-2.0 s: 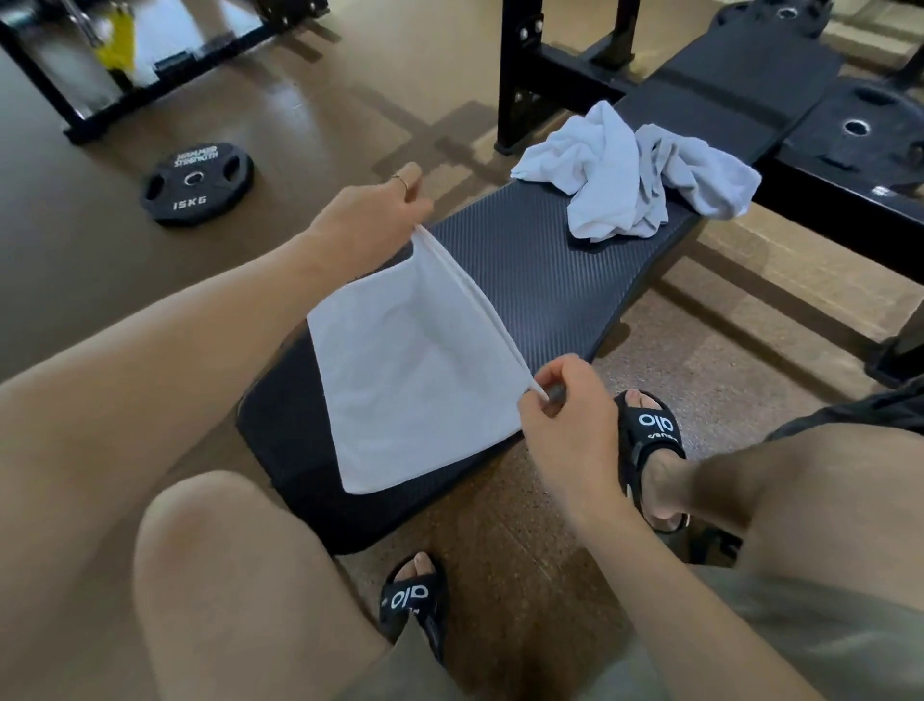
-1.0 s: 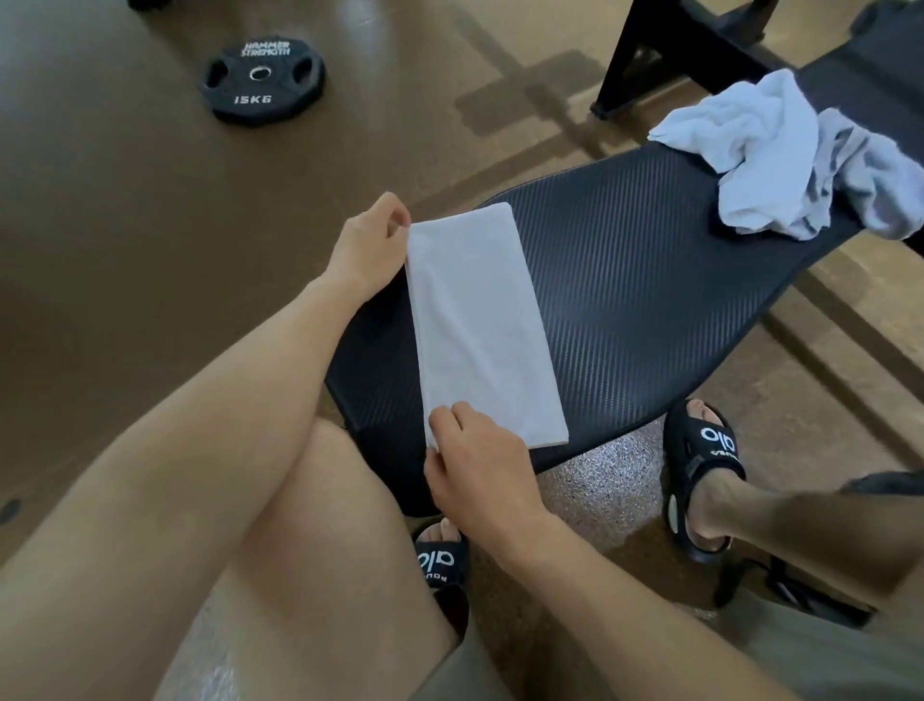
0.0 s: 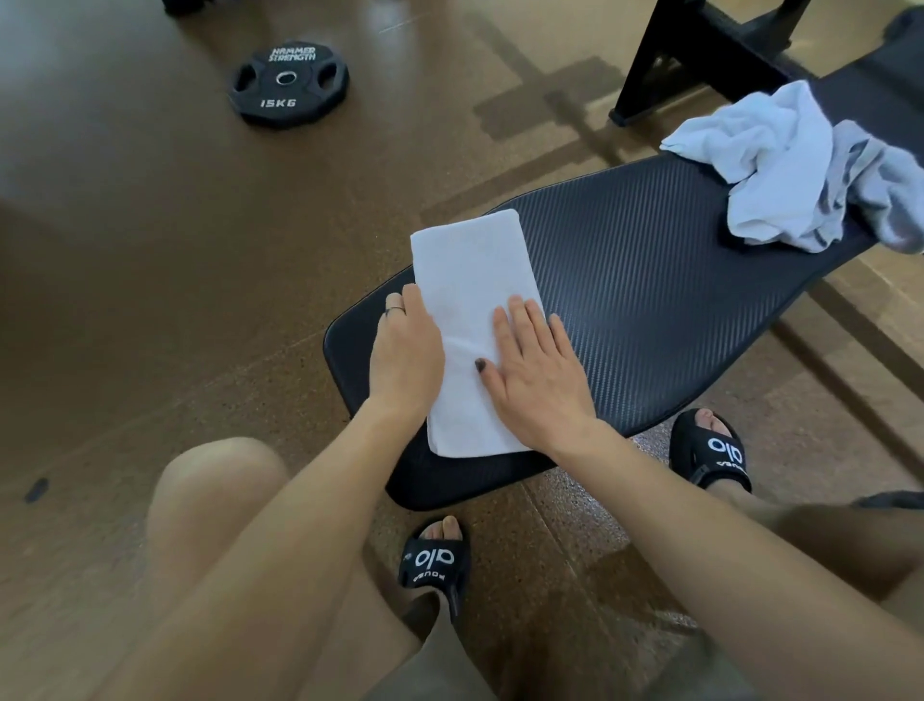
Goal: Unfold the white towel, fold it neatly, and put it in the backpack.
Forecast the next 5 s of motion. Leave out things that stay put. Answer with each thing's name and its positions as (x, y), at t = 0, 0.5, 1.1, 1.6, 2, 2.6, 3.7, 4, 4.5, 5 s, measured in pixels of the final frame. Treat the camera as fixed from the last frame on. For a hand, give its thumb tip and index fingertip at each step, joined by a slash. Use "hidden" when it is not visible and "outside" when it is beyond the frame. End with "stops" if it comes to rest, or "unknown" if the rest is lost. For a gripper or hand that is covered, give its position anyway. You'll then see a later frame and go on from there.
white towel: (484, 330) (484, 337) (487, 340) (485, 341) (487, 341) (492, 355) (481, 332) (481, 332) (481, 325) (480, 310)
left hand: (417, 317)/(412, 305) (422, 360)/(432, 324) (416, 317)/(416, 306) (419, 271)/(410, 243) (442, 345)/(461, 301) (460, 453)/(459, 404) (436, 417)/(443, 411) (442, 385)/(438, 379) (455, 378)/(444, 370) (428, 332)/(427, 348)
right hand: (485, 357)/(503, 308) (467, 294)/(473, 250) (458, 276)/(461, 229) (445, 314)/(445, 268) (516, 379)/(507, 334) (535, 478)/(512, 412) (530, 426)/(515, 380) (541, 426)/(515, 373) (531, 361)/(533, 374) (517, 318)/(535, 336)

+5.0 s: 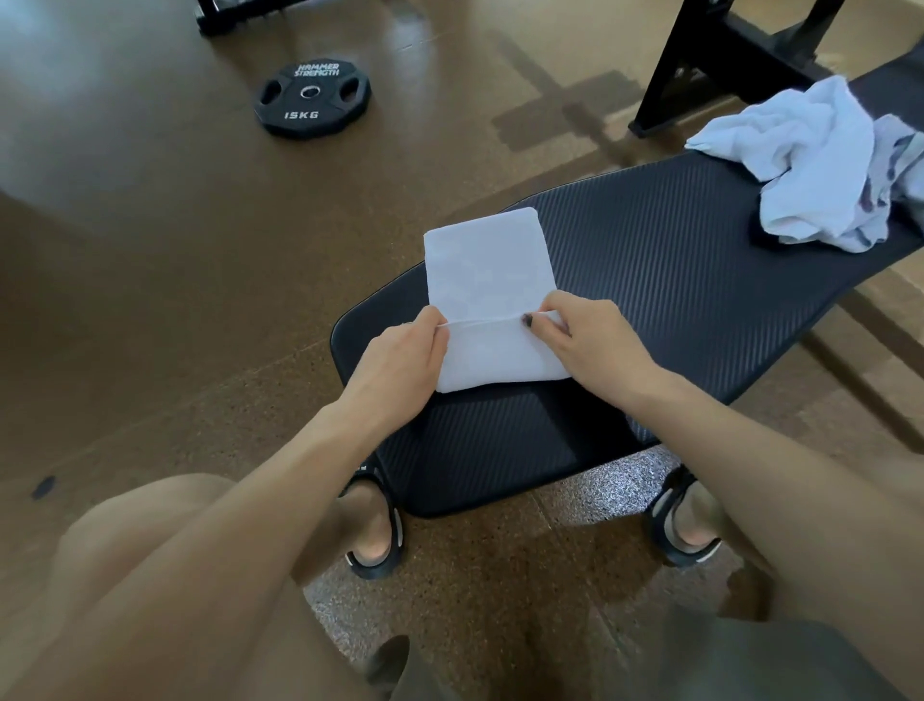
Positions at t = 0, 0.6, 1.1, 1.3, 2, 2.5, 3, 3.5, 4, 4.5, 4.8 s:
white towel: (494, 304) (492, 298) (489, 295) (490, 294) (497, 313) (497, 315) (494, 313) (504, 315) (501, 346) (521, 395) (545, 422)
left hand: (439, 326)/(437, 343) (435, 344)/(436, 314) (444, 330)/(446, 332) (437, 335)/(450, 330) (462, 332)/(450, 337) (455, 319)/(453, 325) (468, 341)/(465, 330) (463, 339)/(456, 324) (453, 331)/(468, 324) (496, 406)/(476, 383) (518, 426)/(506, 409)
right hand: (532, 313)/(552, 334) (545, 302)/(571, 308) (525, 350)/(539, 341) (552, 366)/(547, 341) (547, 306)/(557, 303) (541, 302)/(556, 297) (546, 315)/(548, 316) (547, 330)/(541, 314) (533, 319)/(539, 329) (548, 364)/(563, 368) (584, 401)/(584, 391)

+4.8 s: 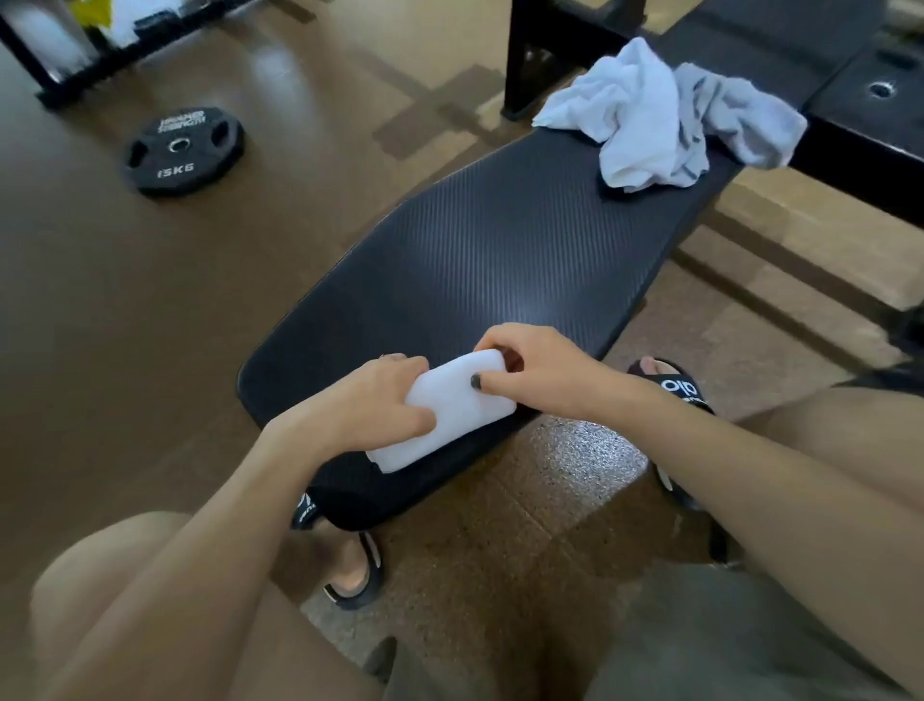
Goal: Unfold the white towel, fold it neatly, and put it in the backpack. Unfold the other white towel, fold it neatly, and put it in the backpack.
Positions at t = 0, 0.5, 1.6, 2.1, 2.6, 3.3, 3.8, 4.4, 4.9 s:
white towel: (448, 408) (907, 335) outside outside outside hidden hidden hidden hidden
gray backpack: (892, 379) (892, 379) (892, 379) (892, 379) outside outside hidden hidden hidden
left hand: (428, 418)/(413, 406) (834, 336)/(878, 277) outside outside outside outside outside (631, 176)/(613, 144) (626, 189)/(613, 157)
right hand: (477, 378)/(476, 369) (897, 388)/(899, 320) unknown

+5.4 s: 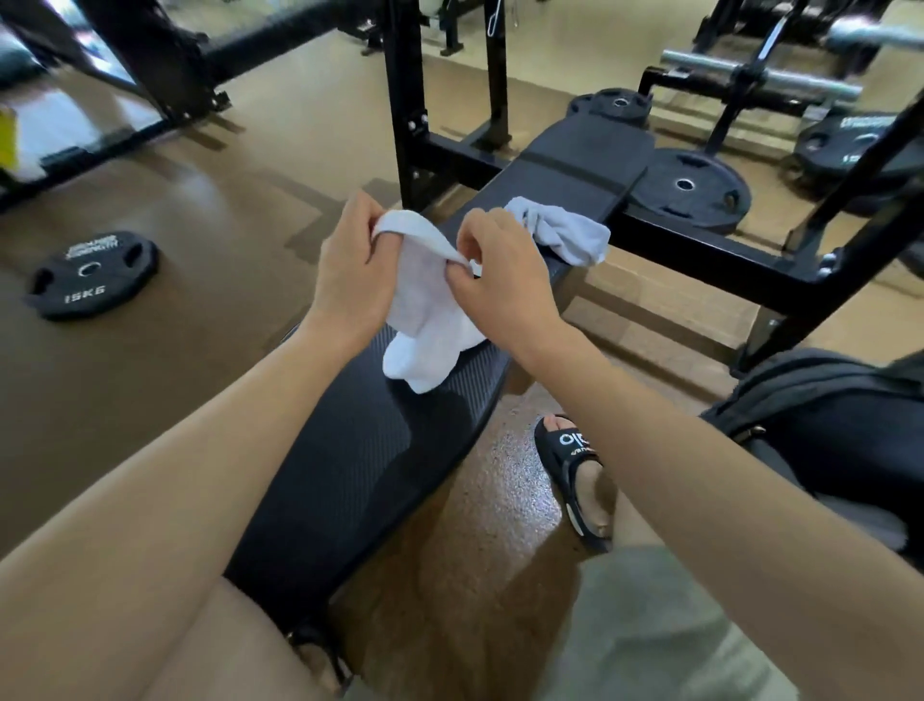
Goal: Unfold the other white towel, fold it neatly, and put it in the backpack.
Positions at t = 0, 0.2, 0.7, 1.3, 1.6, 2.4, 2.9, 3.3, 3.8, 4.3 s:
white towel: (427, 304) (417, 360) (397, 408) (367, 362) (372, 351) (372, 392) (360, 367) (338, 375) (305, 397) (293, 392)
left hand: (380, 229)/(380, 238) (356, 247)/(348, 263) (363, 269)/(328, 297) (255, 380)/(303, 350) (293, 395)/(310, 352) (344, 292)/(350, 262) (308, 351)/(295, 353) (207, 369)/(189, 389) (159, 381)/(132, 399) (133, 355)/(124, 369)
right hand: (460, 265)/(469, 262) (464, 268)/(479, 279) (380, 289)/(396, 282) (407, 192)/(396, 179) (414, 176)/(402, 166) (337, 206)/(319, 203) (360, 199)/(342, 197) (460, 224)/(436, 213) (446, 259)/(431, 272) (433, 284)/(464, 281)

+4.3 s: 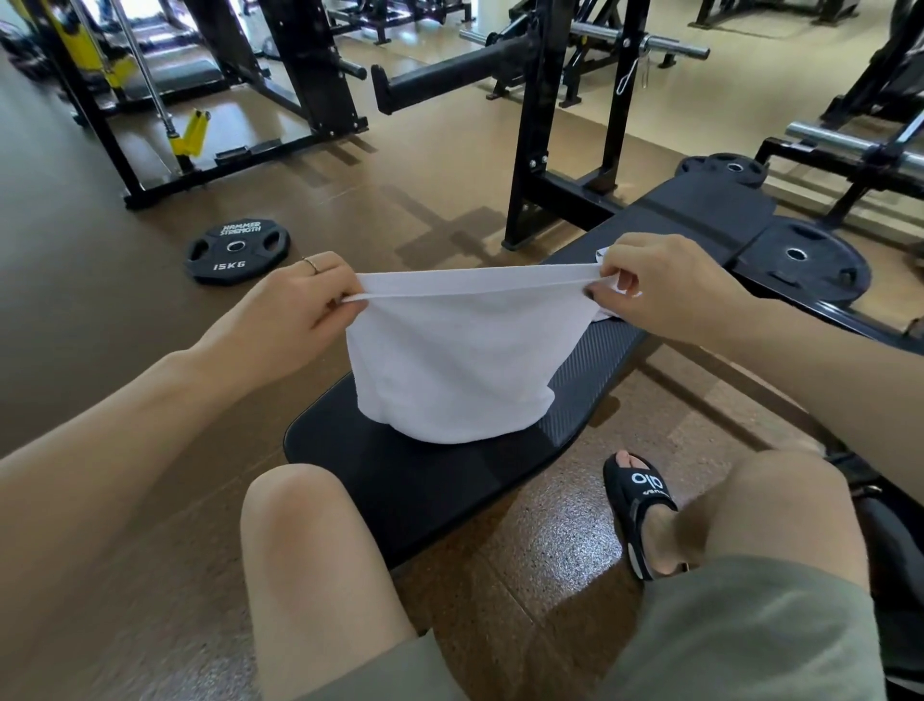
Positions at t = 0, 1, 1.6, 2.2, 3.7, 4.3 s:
white towel: (462, 351) (453, 395) (484, 390) (497, 368) (458, 352) (444, 359)
left hand: (360, 297)/(350, 307) (464, 254)/(442, 232) (468, 297)/(459, 291) (456, 353)/(417, 373) (317, 283)/(321, 278) (311, 270)/(312, 269)
right hand: (587, 287)/(612, 290) (475, 270)/(471, 270) (486, 257)/(482, 268) (536, 205)/(527, 213) (622, 274)/(577, 280) (606, 319)/(592, 325)

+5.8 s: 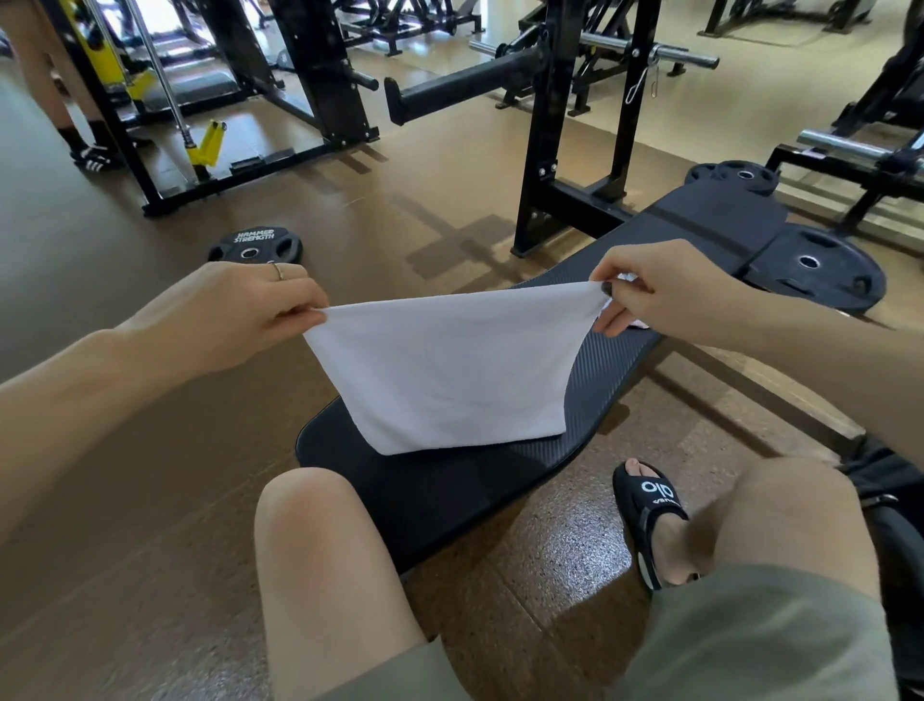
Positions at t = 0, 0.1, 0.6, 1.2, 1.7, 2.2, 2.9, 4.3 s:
white towel: (459, 369) (458, 368) (446, 322) (454, 316) (440, 291) (450, 361) (449, 421) (446, 419)
left hand: (320, 313)/(320, 310) (320, 310)/(311, 313) (300, 257)/(287, 262) (314, 294)/(296, 300) (313, 234)/(300, 235) (358, 441)/(360, 435) (386, 534)/(379, 536) (403, 437)/(378, 400)
right hand: (616, 282)/(597, 297) (613, 284)/(597, 295) (610, 221)/(614, 227) (595, 233)/(596, 240) (552, 192)/(544, 192) (567, 375)/(564, 377) (596, 472)/(574, 451) (450, 430)/(455, 394)

